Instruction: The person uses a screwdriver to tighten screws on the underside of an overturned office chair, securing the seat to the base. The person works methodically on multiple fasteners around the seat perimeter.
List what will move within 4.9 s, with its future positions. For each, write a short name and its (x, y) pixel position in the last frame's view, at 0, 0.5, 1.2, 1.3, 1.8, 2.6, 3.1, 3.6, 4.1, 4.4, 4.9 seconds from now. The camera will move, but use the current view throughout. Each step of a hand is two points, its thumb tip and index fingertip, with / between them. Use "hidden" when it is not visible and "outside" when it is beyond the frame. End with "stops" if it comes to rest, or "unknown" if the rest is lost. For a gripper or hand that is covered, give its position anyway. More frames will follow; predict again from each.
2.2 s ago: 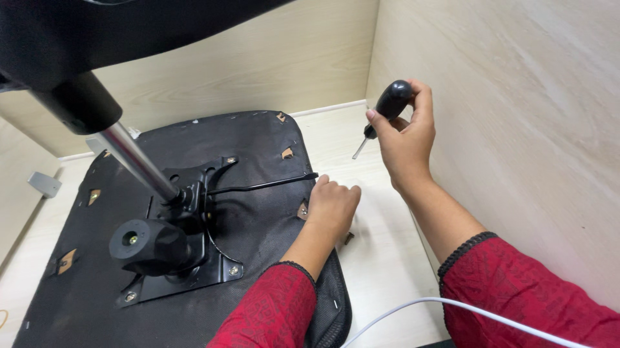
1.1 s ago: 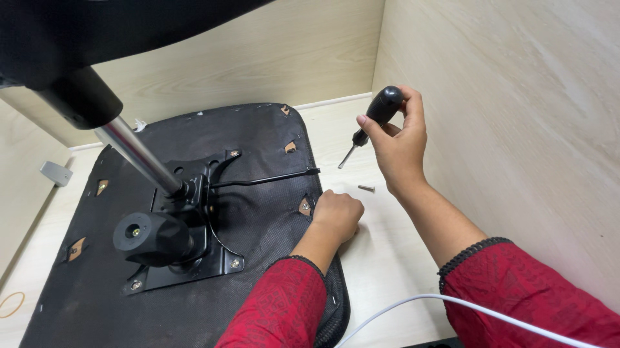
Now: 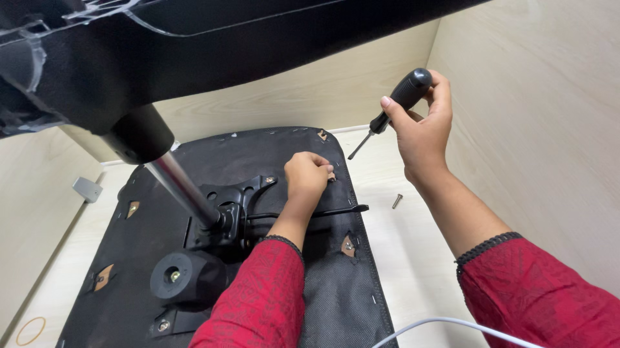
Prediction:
black-handled screwdriver: (395, 108) (391, 112) (389, 114) (388, 113) (385, 109) (379, 110) (365, 109) (352, 109) (349, 106) stops
left hand: (329, 167)/(327, 167) (331, 170)/(329, 163) (333, 178)/(334, 170) stops
right hand: (385, 101)/(413, 75) (381, 104)/(407, 80) (379, 105)/(402, 82) (378, 106)/(403, 81) (379, 101)/(400, 77) (381, 107)/(399, 67) (367, 112)/(377, 60) (338, 110)/(350, 75) (344, 106)/(358, 62) (340, 102)/(353, 64) (330, 98)/(352, 62)

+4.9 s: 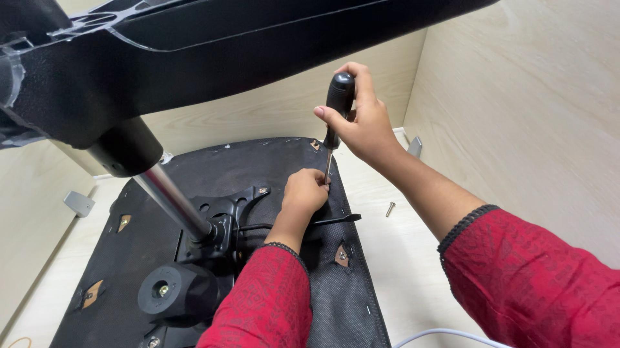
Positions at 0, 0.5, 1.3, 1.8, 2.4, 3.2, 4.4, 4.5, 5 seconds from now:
left hand: (325, 187)/(327, 180) (332, 136)/(327, 115) (329, 138)/(329, 122) (328, 132)/(321, 111) (327, 132)/(319, 110) (330, 136)/(325, 118) (329, 143)/(325, 123) (330, 144)/(325, 123) (325, 143)/(323, 128)
right hand: (319, 109)/(339, 74) (325, 108)/(336, 75) (308, 114)/(327, 84) (312, 109)/(327, 82) (316, 105)/(324, 83) (310, 122)/(328, 87) (328, 117)/(329, 94) (320, 124)/(331, 101) (321, 120)/(327, 91)

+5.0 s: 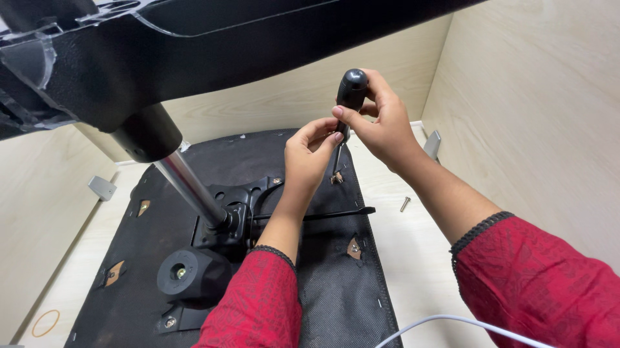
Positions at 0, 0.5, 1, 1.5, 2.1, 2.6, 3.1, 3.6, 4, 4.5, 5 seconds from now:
black-handled screwdriver: (347, 112) (349, 113) (350, 110) (349, 109) (352, 107) (358, 105) (360, 107) (347, 108) (346, 110) (339, 108) (344, 110)
left hand: (339, 133)/(338, 118) (342, 137)/(341, 120) (340, 141)/(340, 126) (341, 139)/(341, 125) (340, 180)/(343, 163) (343, 177)/(341, 170) (343, 180)/(337, 171) (341, 180)/(339, 170) (341, 184)/(337, 175) (331, 157)/(336, 131) (346, 130)/(346, 120)
right hand: (337, 109)/(343, 79) (338, 111)/(345, 82) (339, 105)/(346, 79) (337, 106)/(345, 77) (340, 104)/(348, 76) (349, 101)/(359, 74) (352, 101)/(360, 77) (329, 117)/(347, 71) (327, 123)/(344, 96) (333, 120)/(342, 68) (324, 117)/(335, 84)

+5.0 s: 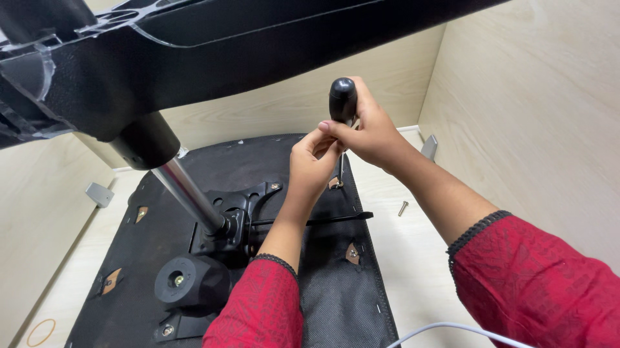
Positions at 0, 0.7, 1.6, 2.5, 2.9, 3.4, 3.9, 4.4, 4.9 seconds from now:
black-handled screwdriver: (342, 118) (338, 118) (334, 119) (360, 116) (364, 115) (372, 110) (376, 109) (377, 107) (380, 106)
left hand: (344, 138)/(343, 127) (342, 138)/(335, 118) (342, 142)/(331, 120) (340, 194)/(343, 180) (342, 193)/(345, 183) (334, 179)/(334, 172) (334, 184)/(336, 176) (337, 187)/(340, 178) (340, 187)/(339, 179)
right hand: (322, 125)/(333, 93) (330, 121)/(343, 97) (325, 123)/(329, 105) (352, 107)/(358, 91) (357, 104)/(364, 90) (366, 95)/(373, 87) (371, 94)/(377, 87) (373, 91)/(379, 84) (378, 92)/(386, 88)

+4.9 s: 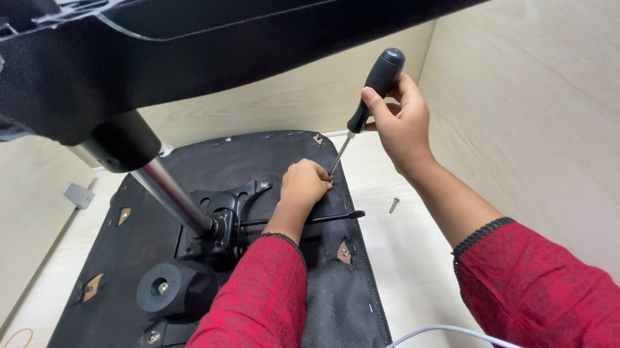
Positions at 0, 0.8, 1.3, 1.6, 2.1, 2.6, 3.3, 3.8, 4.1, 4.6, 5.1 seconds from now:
black-handled screwdriver: (367, 103) (363, 112) (353, 117) (339, 119) (334, 115) (328, 114) (330, 114) (324, 114) (319, 116) (329, 117) (331, 116)
left hand: (329, 186)/(328, 178) (322, 188)/(324, 175) (324, 186)/(324, 179) (324, 189)/(324, 180) (331, 149)/(332, 132) (325, 130)/(330, 118) (322, 137)/(322, 120) (328, 136)/(320, 115) (334, 140)/(323, 118) (333, 143)/(326, 122) (327, 194)/(329, 169)
right hand: (364, 89)/(373, 84) (357, 101)/(374, 80) (343, 112)/(365, 87) (324, 118)/(347, 82) (324, 119)/(340, 90) (318, 122)/(330, 77) (314, 113)/(328, 72) (310, 116)/(326, 81) (310, 119)/(329, 83) (306, 116)/(333, 89) (312, 114)/(331, 93)

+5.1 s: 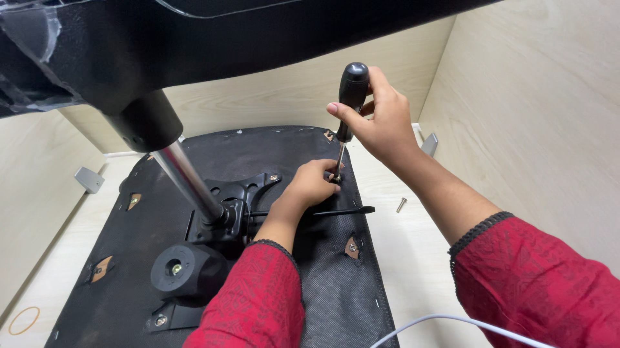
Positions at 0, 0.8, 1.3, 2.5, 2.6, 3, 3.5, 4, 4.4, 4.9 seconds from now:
black-handled screwdriver: (349, 110) (355, 107) (357, 109) (391, 96) (401, 92) (427, 107) (429, 114) (441, 97) (452, 93) (319, 115)
silver screw: (335, 178) (335, 176) (336, 175) (348, 156) stops
left hand: (337, 189)/(340, 165) (337, 183)/(333, 175) (336, 184)/(334, 176) (329, 176)/(331, 157) (330, 170)/(329, 153) (403, 194)/(410, 193) (394, 221)/(400, 194) (405, 214)/(422, 191) (382, 181)/(397, 165) (220, 168)/(226, 153)
right hand: (329, 107)/(349, 87) (348, 105)/(362, 69) (350, 105)/(364, 71) (387, 82)/(412, 56) (393, 82)/(421, 51) (415, 103)/(452, 75) (414, 113)/(450, 89) (426, 91)/(473, 73) (484, 61)/(515, 69) (328, 80)/(368, 87)

